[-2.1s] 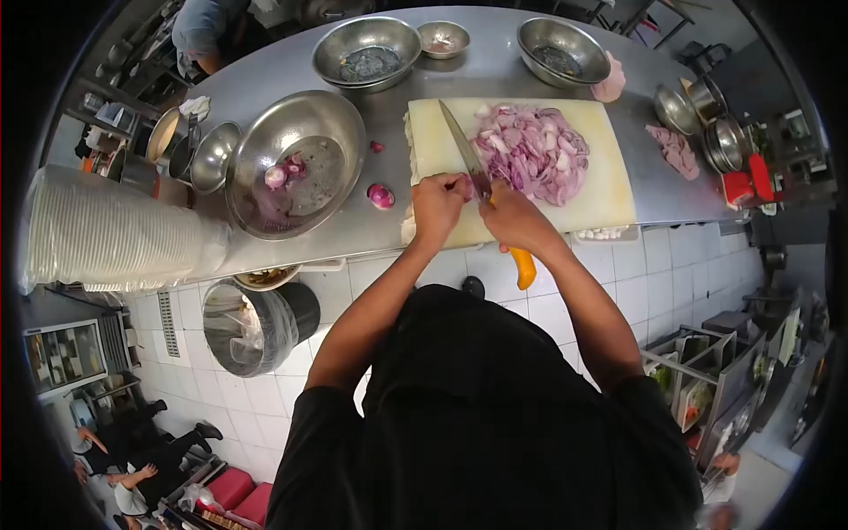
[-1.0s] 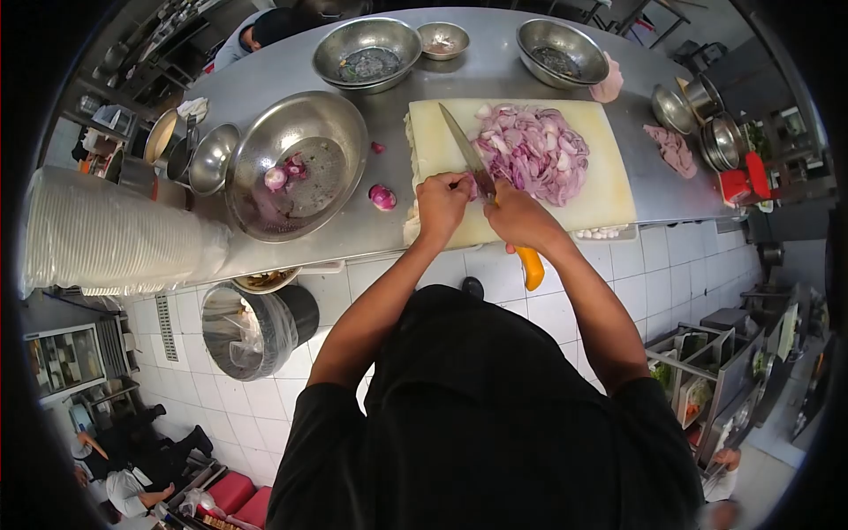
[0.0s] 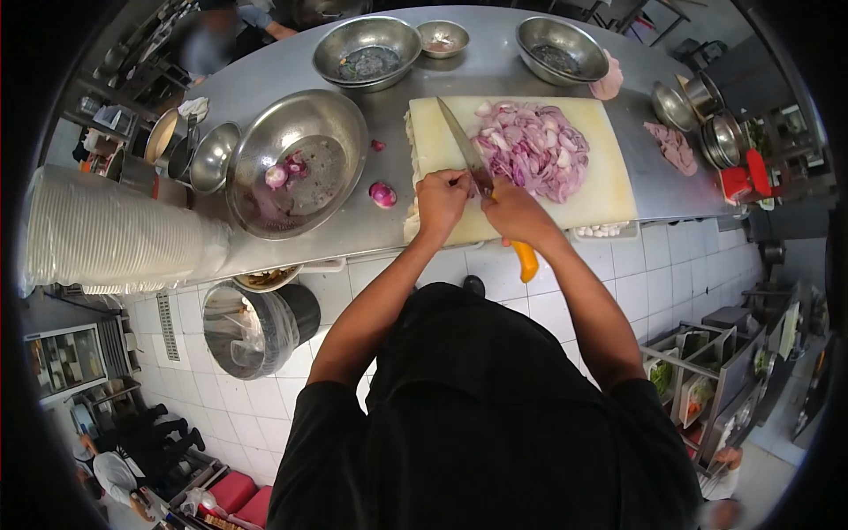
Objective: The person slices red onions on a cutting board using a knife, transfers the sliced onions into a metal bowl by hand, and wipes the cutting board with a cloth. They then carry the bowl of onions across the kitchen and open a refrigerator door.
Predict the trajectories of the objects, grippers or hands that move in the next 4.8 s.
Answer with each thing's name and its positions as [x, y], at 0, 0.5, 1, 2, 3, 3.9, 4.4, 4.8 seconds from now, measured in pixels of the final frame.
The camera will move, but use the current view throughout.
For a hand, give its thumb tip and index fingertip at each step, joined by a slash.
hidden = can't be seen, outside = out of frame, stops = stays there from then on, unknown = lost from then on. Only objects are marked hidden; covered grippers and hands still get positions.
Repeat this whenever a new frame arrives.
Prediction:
knife with orange handle: [484, 185] [485, 196] [492, 169] [494, 194] [489, 186] [472, 176] [471, 178] [488, 178]
red onion half: [382, 195] [382, 195] [382, 195] [402, 189] [464, 178] [463, 177] [463, 177] [453, 177]
left hand: [463, 176]/[467, 179] [464, 176]/[467, 179] [470, 179]/[468, 175] [411, 197]/[399, 173] [457, 176]/[458, 168] [455, 173]/[454, 166] [458, 174]/[457, 167] [452, 177]/[451, 172]

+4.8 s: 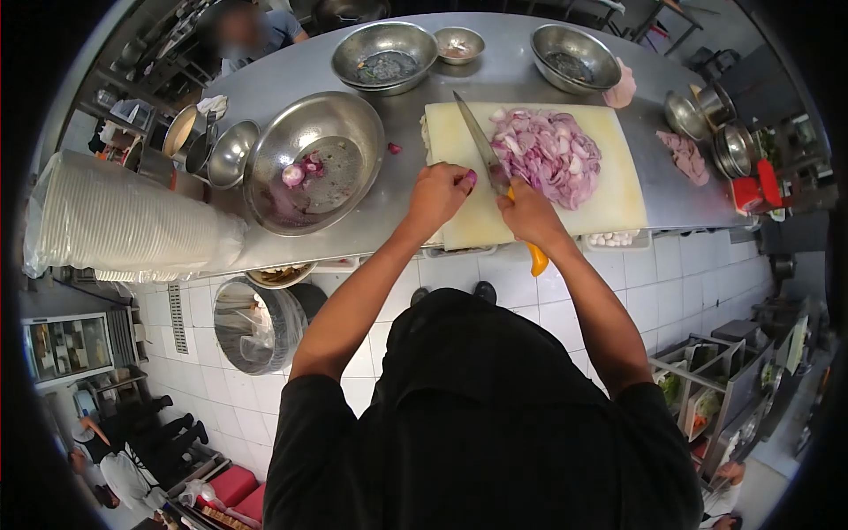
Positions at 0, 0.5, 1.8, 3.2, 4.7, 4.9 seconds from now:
left hand: [466, 181]/[465, 176] [478, 178]/[476, 178] [476, 178]/[476, 176] [477, 176]/[478, 178] [315, 173]/[315, 152] [313, 165]/[312, 147]
right hand: [505, 199]/[511, 192] [500, 204]/[506, 201] [496, 205]/[503, 201] [497, 207]/[501, 201] [503, 219]/[511, 214] [503, 221]/[514, 216]

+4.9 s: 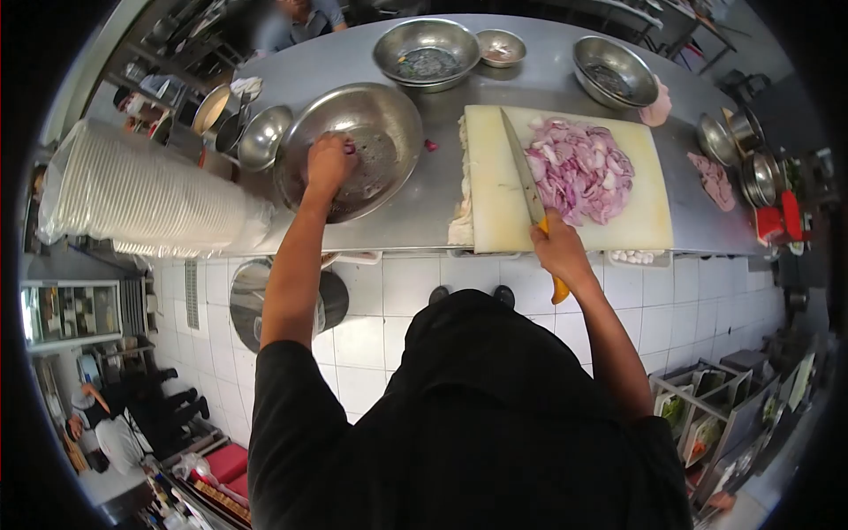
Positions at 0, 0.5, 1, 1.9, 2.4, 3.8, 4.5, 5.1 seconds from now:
knife with orange handle: [534, 205] [535, 203] [528, 199] [520, 199] [563, 193] [529, 204] stops
small dark red onion: [347, 148] [510, 195] [509, 191] [502, 195] [520, 190] [510, 203] stops
left hand: [347, 155]/[348, 136] [504, 205]/[516, 184] [504, 198]/[504, 182] [507, 202]/[501, 182] [459, 206]/[452, 187] [506, 204]/[505, 196] stops
right hand: [535, 229]/[546, 225] [537, 224]/[547, 220] [532, 223]/[543, 219] [518, 219]/[529, 218] [558, 211]/[563, 214] [533, 221]/[542, 214] [528, 219]/[533, 215] [522, 216]/[530, 215]

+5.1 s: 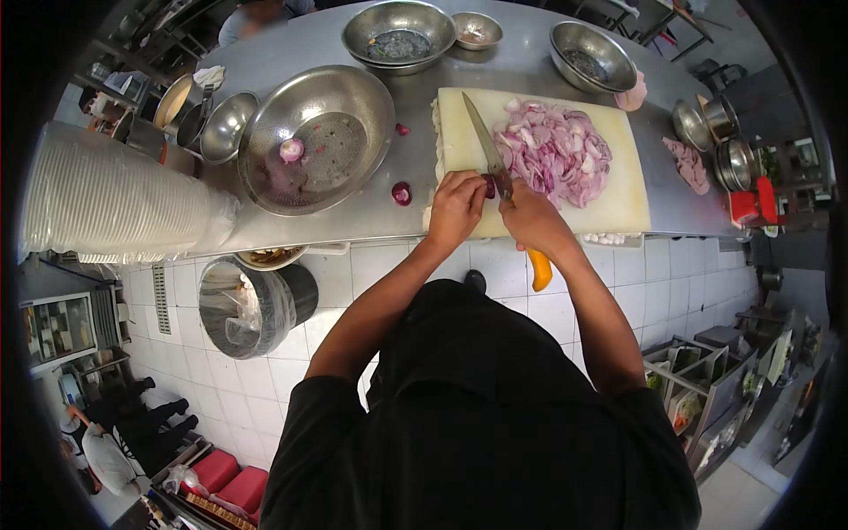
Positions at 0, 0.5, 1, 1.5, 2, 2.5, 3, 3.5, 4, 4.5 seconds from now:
knife with orange handle: [505, 187] [495, 182] [490, 182] [510, 185] [501, 186] [504, 189] [507, 197] [504, 191] [497, 202] [513, 193]
dark red onion half: [401, 193] [401, 193] [401, 193] [401, 193] [401, 193] [401, 193] [401, 193] [401, 193] [403, 196] [479, 173]
left hand: [482, 185]/[482, 179] [481, 187]/[482, 181] [479, 184]/[480, 178] [484, 186]/[483, 176] [490, 190]/[489, 195] [489, 193]/[492, 195] [487, 189]/[491, 194] [490, 190]/[490, 191] [412, 199]/[405, 178] [486, 182]/[483, 161]
right hand: [503, 201]/[511, 200] [498, 199]/[505, 195] [490, 201]/[499, 194] [514, 203]/[520, 198] [503, 203]/[509, 199] [505, 210]/[510, 209] [510, 212]/[511, 208] [506, 209]/[509, 207] [499, 220]/[506, 215] [514, 211]/[522, 206]

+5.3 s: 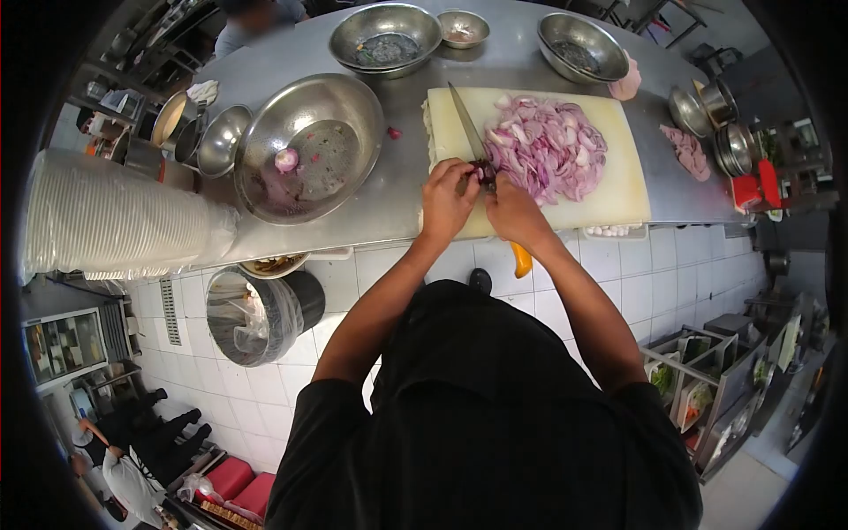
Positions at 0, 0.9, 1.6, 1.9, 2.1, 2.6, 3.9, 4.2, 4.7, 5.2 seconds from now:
knife with orange handle: [489, 176] [490, 181] [484, 175] [494, 174] [496, 179] [486, 180] [484, 178] [493, 190] [485, 181] [507, 165]
left hand: [472, 174]/[469, 165] [468, 173]/[467, 168] [464, 173]/[464, 166] [475, 177]/[482, 170] [467, 170]/[469, 168] [472, 172]/[471, 171] [470, 175]/[469, 173] [471, 172]/[471, 171] [471, 174]/[471, 172] [483, 159]/[479, 149]
right hand: [491, 192]/[497, 188] [489, 195]/[496, 193] [484, 194]/[491, 190] [498, 188]/[503, 183] [500, 192]/[504, 187] [489, 194]/[493, 191] [485, 194]/[491, 191] [495, 199]/[502, 199] [485, 198]/[493, 197] [517, 193]/[530, 182]

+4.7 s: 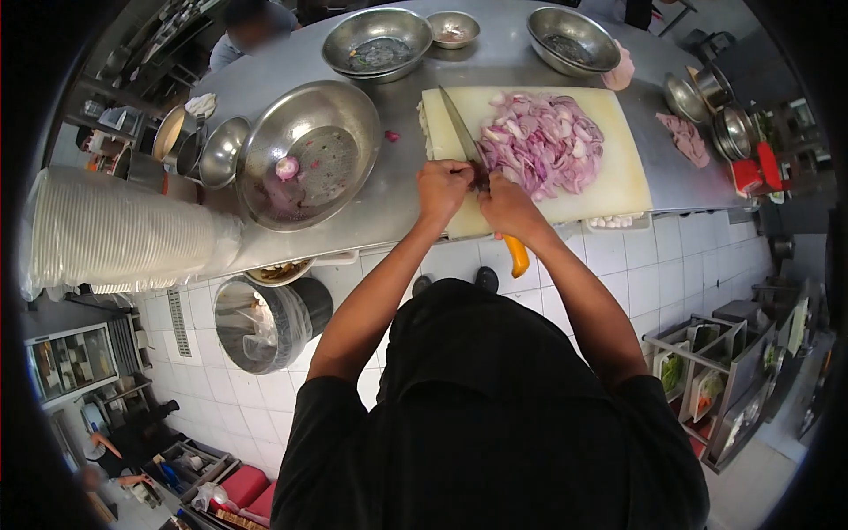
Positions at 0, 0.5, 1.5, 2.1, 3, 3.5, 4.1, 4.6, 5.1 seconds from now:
knife with orange handle: [482, 178] [503, 161] [564, 157] [574, 159] [509, 221] [503, 212] [511, 182] [495, 197] [479, 190]
pale peeled red onion: [286, 167] [286, 167] [286, 167] [286, 167] [290, 164] [293, 162] [465, 174] stops
pile of sliced red onions: [542, 143] [545, 142] [556, 143] [573, 145] [541, 143] stops
left hand: [469, 172]/[468, 170] [479, 156]/[474, 147] [533, 123]/[529, 107] [585, 155]/[579, 146] [312, 165]/[296, 151] [304, 165]/[290, 153] [463, 188]/[464, 165] [461, 175]/[458, 165] [461, 177]/[458, 163]
right hand: [484, 194]/[492, 193] [514, 188]/[527, 176] [574, 182]/[584, 168] [582, 184]/[592, 165] [524, 252]/[523, 234] [508, 237]/[515, 219] [517, 212]/[523, 195] [504, 220]/[513, 211] [486, 208]/[493, 203]

